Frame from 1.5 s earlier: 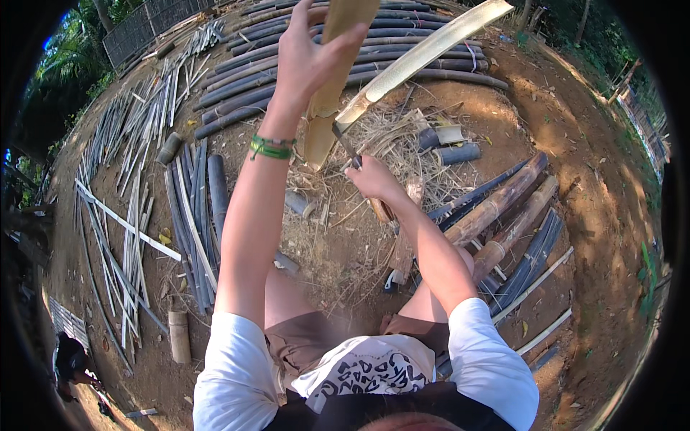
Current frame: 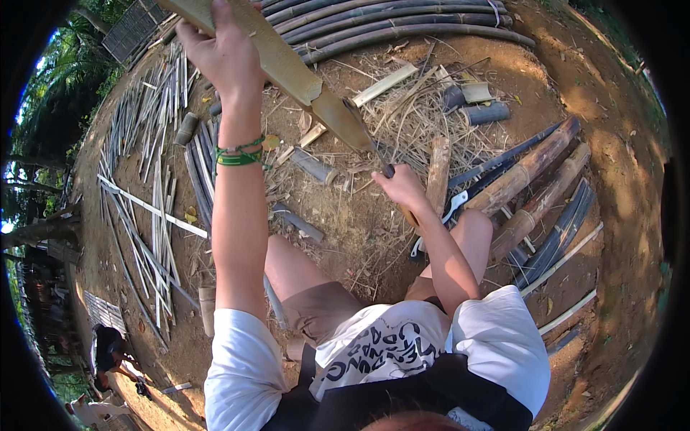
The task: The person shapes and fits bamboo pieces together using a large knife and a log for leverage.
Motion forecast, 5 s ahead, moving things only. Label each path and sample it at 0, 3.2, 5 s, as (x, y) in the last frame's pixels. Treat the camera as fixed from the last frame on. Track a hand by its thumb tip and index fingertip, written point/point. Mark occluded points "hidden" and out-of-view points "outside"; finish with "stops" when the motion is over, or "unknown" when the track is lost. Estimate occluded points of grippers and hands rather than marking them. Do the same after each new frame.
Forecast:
machete with wooden handle: (381, 158) (391, 184) (383, 227)
small dark bamboo offcut: hidden (395, 155) (358, 157)
right hand: (372, 175)/(390, 188) (384, 208)/(392, 214) (354, 181)/(351, 172)

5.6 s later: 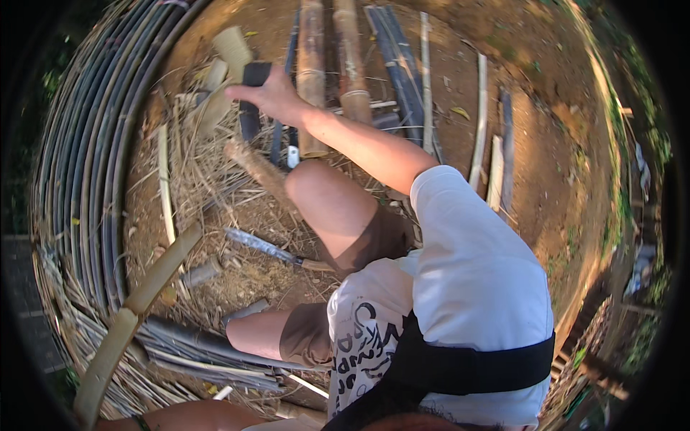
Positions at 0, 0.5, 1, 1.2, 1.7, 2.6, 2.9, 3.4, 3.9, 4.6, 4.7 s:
wide split bamboo slat: hidden hidden hidden (59, 134) (385, 30) (535, 166) (521, 161) stops
small dark bamboo offcut: (256, 75) (467, 149) (473, 139) stops
narrow bamboo slat, dark outside and pale inside: (480, 121) (480, 121) (480, 121) (480, 121) (480, 121) (480, 121) (482, 163) (488, 166) (465, 131) (414, 116) (416, 118)
right hand: (239, 99)/(249, 94) (478, 139)/(477, 152) (302, 127)/(290, 119) (211, 210)/(176, 183) (455, 12)/(457, 13) (502, 216)/(522, 209) (458, 214)/(476, 211) (474, 199)/(467, 202) (452, 177)/(453, 182) (411, 162)/(421, 159) (417, 170)/(425, 168)

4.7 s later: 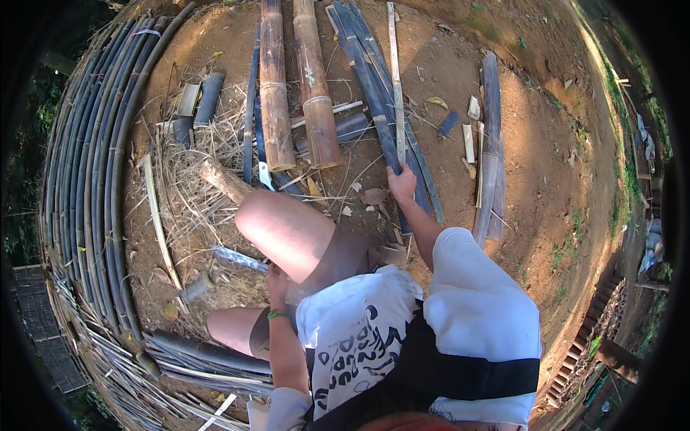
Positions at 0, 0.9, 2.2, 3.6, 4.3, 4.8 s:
thin bamboo strip: (397, 84) (412, 73) (194, 146) (212, 376) (206, 373) hidden
left hand: (285, 263)/(279, 259) (289, 256)/(286, 250) (207, 267)/(205, 257) (232, 373)/(231, 372) (213, 366)/(207, 369) (190, 273)/(177, 275)
right hand: (390, 167)/(400, 163) (426, 138)/(431, 142) (210, 200)/(219, 201) (274, 239)/(271, 234) (288, 245)/(287, 238) (304, 272)/(296, 249)

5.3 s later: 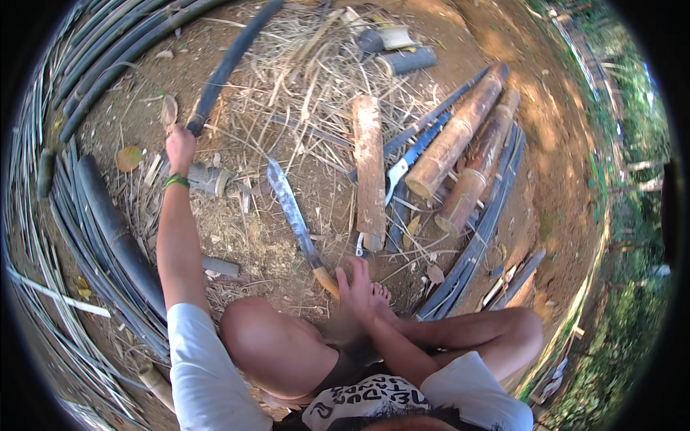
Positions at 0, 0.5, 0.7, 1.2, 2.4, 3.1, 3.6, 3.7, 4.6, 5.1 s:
bamboo strip with pale inside and node near one end: (232, 59) outside outside (529, 242) (484, 242) (487, 242) (487, 242) (487, 242) hidden hidden
short flat gray bamboo piece: (218, 265) (218, 265) (218, 265) (218, 265) (218, 265) (218, 265) (218, 265) (218, 265) (218, 265) (193, 245)
left hand: (190, 128)/(183, 129) (216, 136)/(196, 139) (348, 149)/(318, 99) (315, 170)/(311, 132) (251, 232)/(227, 224) (246, 246)/(218, 242) (276, 229)/(249, 215) (274, 234)/(248, 221) (271, 239)/(240, 245) (226, 244)/(207, 256)
right hand: (339, 271)/(349, 257) (288, 162)/(300, 140) (339, 41)/(371, 47) (491, 288)/(503, 286) (464, 258)/(479, 261) (479, 253)/(477, 254) (492, 239)/(493, 239) (487, 241)/(494, 239) (451, 243)/(457, 234) (327, 293)/(321, 270)

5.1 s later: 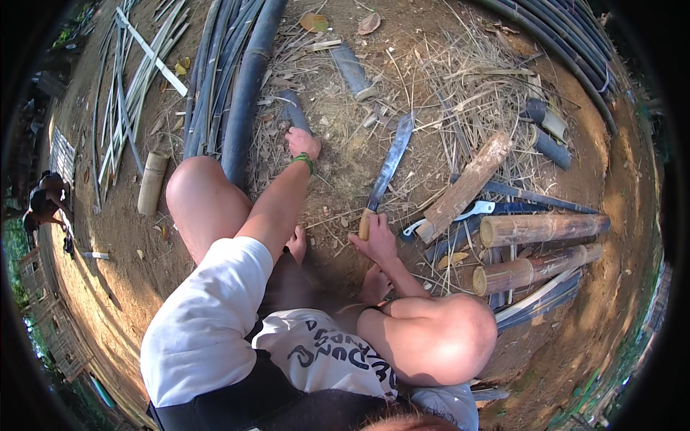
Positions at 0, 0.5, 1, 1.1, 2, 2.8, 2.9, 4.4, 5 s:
short flat gray bamboo piece: (296, 116) (352, 91) stops
thick dark bamboo tube: (246, 97) (246, 97) (246, 97) (246, 97) (194, 84) (336, 64) (333, 75) outside outside
left hand: (319, 139)/(298, 133) (283, 70)/(277, 50) (242, 206)/(230, 204) (248, 217)/(237, 217) (146, 190)/(92, 193) (403, 165)/(436, 189) (380, 204)/(404, 224) unknown
right hand: (355, 239)/(368, 218) (359, 233)/(376, 206) (367, 240)/(391, 208) (371, 241)/(395, 209) (365, 236)/(380, 211) (383, 32)/(347, 73) (339, 59)/(321, 87) (366, 198)/(394, 193) (371, 185)/(378, 196)

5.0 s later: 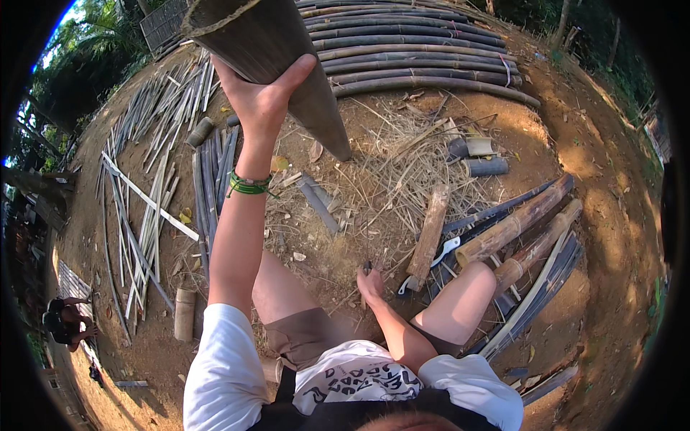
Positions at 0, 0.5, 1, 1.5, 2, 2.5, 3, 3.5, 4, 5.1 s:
machete with wooden handle: (368, 267) (391, 189) (434, 136) (430, 98) (401, 67) (366, 141) (355, 142) (355, 145) (352, 144) (350, 142)
thick dark bamboo tube: (293, 70) (297, 62) (343, 98) (339, 148) (348, 138) (342, 117) stops
left hand: (309, 60)/(247, 27) outside (376, 111)/(310, 64) (376, 162)/(314, 134) (367, 163)/(336, 98) (356, 153)/(323, 87) (352, 157)/(318, 88) (350, 158)/(315, 90) (352, 153)/(313, 87) (350, 158)/(316, 89)
right hand: (359, 270)/(368, 276) (385, 229)/(388, 242) (424, 219)/(417, 217) (383, 165)/(399, 152) (393, 138)/(398, 135) (376, 254)/(381, 255) (370, 261)/(376, 263) (368, 259)/(376, 263) (364, 256)/(372, 257) (361, 251)/(371, 251)

